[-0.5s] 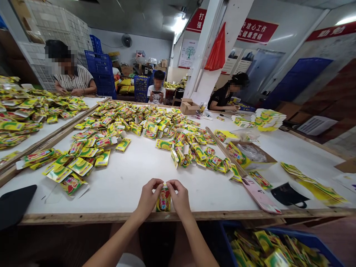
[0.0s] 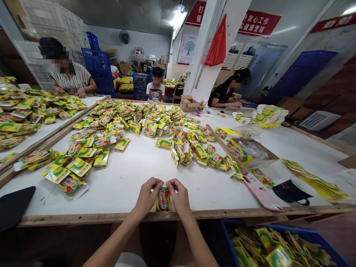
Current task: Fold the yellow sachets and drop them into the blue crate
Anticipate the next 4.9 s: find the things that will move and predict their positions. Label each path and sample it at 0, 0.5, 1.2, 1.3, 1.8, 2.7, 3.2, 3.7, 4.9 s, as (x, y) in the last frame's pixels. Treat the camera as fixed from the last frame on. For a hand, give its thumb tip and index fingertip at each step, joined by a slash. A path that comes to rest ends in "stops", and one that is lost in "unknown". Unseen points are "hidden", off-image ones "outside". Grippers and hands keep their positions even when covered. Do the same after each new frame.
yellow sachet: (164, 198) (163, 199) (237, 199) hidden hidden hidden hidden hidden hidden
yellow sachet: hidden hidden hidden hidden (158, 178) (154, 199) (153, 199) (160, 199) hidden
yellow sachet: hidden hidden hidden hidden hidden (169, 164) (169, 164) (169, 164) (155, 187)
left hand: (162, 184)/(164, 185) (162, 186)/(163, 186) (159, 189)/(160, 185) (160, 190)/(161, 188) (156, 190)/(154, 178) (152, 187)/(154, 182) (154, 185)/(155, 185) (152, 192)/(152, 182) (155, 193)/(151, 181)
right hand: (168, 183)/(166, 186) (166, 189)/(167, 186) (229, 194)/(228, 190) (225, 187)/(223, 184) (166, 179)/(163, 174) (161, 186)/(159, 182) (158, 185)/(157, 185) (171, 191)/(168, 189) (158, 189)/(157, 189)

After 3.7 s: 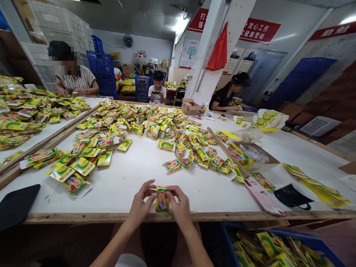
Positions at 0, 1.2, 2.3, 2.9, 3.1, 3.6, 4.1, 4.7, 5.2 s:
yellow sachet: (172, 165) (159, 187) (162, 200) (162, 200) (194, 202) hidden hidden hidden hidden
yellow sachet: hidden hidden (184, 153) (184, 153) (184, 153) (185, 156) (162, 195) (161, 199) (160, 200)
left hand: (156, 192)/(155, 182) (159, 193)/(154, 181) (161, 189)/(162, 187) (161, 190)/(162, 188) (158, 189)/(158, 181) (158, 189)/(158, 186) (160, 194)/(160, 182) (159, 192)/(161, 184) (159, 187)/(159, 186)
right hand: (174, 191)/(172, 189) (162, 190)/(160, 189) (167, 189)/(165, 187) (166, 189)/(163, 188) (200, 194)/(198, 192) (183, 158)/(183, 155) (170, 187)/(169, 182) (168, 189)/(166, 185) (164, 185)/(163, 186)

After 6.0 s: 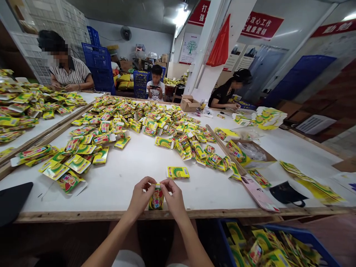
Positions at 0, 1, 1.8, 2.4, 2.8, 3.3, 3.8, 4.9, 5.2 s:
yellow sachet: (156, 197) (256, 220) hidden hidden hidden hidden hidden hidden hidden
yellow sachet: (178, 173) (178, 173) (158, 189) (163, 197) (163, 200) (162, 199) hidden hidden hidden
left hand: (155, 184)/(156, 186) (152, 190)/(154, 181) (153, 189)/(152, 178) (162, 186)/(165, 181) (162, 189)/(164, 187) (162, 188)/(164, 187) (160, 189)/(160, 184) (162, 192)/(160, 185) (165, 191)/(165, 184)
right hand: (161, 184)/(160, 185) (248, 208)/(249, 204) (163, 188)/(162, 181) (170, 185)/(168, 182) (167, 188)/(164, 188) (166, 187)/(164, 187) (222, 179)/(220, 177) (167, 189)/(167, 183) (169, 187)/(168, 186)

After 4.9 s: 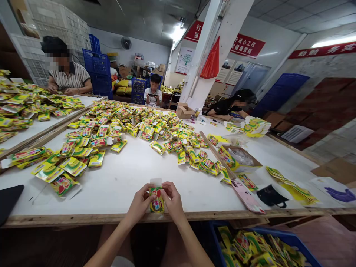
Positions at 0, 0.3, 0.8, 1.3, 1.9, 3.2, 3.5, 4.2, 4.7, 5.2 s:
bunch of yellow sachets: (71, 160) (71, 160) (71, 160) (71, 160) (71, 160) hidden hidden (162, 170) stops
yellow sachet: hidden hidden hidden hidden hidden hidden hidden (125, 184) (125, 184) (151, 193)
yellow sachet: hidden hidden hidden hidden hidden hidden (56, 167) (71, 165) (134, 171) (133, 170)
yellow sachet: (64, 185) (64, 185) (64, 185) (64, 185) (64, 185) (64, 185) (64, 185) (80, 179) (126, 186) (128, 191)
yellow sachet: hidden hidden hidden hidden hidden hidden hidden (156, 189) (169, 186) (172, 184)
left hand: (157, 194)/(155, 188) (160, 194)/(160, 187) (159, 190)/(161, 185) (159, 186)/(160, 186) (160, 196)/(159, 189) unknown
right hand: (162, 191)/(162, 186) (164, 190)/(163, 189) (166, 190)/(164, 187) (163, 184)/(162, 187) (161, 190)/(161, 189) unknown

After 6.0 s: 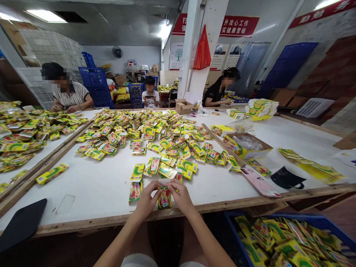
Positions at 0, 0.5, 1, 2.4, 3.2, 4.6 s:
yellow sachet: (138, 172) (138, 172) (138, 172) (163, 198) stops

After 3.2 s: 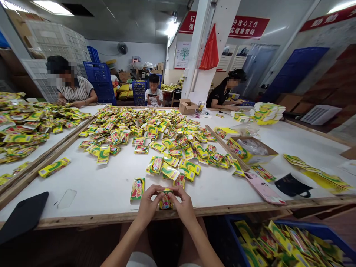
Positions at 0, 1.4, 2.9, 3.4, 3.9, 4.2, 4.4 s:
yellow sachet: (137, 190) (137, 190) (137, 190) (137, 190) (142, 188) (150, 189) (156, 195)
left hand: (164, 192)/(166, 189) (165, 194)/(163, 186) (168, 194)/(170, 189) (167, 195)/(167, 187) (139, 194)/(145, 190) (152, 188)/(149, 185) (154, 191)/(152, 186)
right hand: (170, 191)/(168, 189) (168, 191)/(165, 192) (174, 195)/(174, 185) (176, 196)/(176, 188) (221, 207)/(220, 202) (152, 202)/(152, 190) (158, 197)/(158, 194)

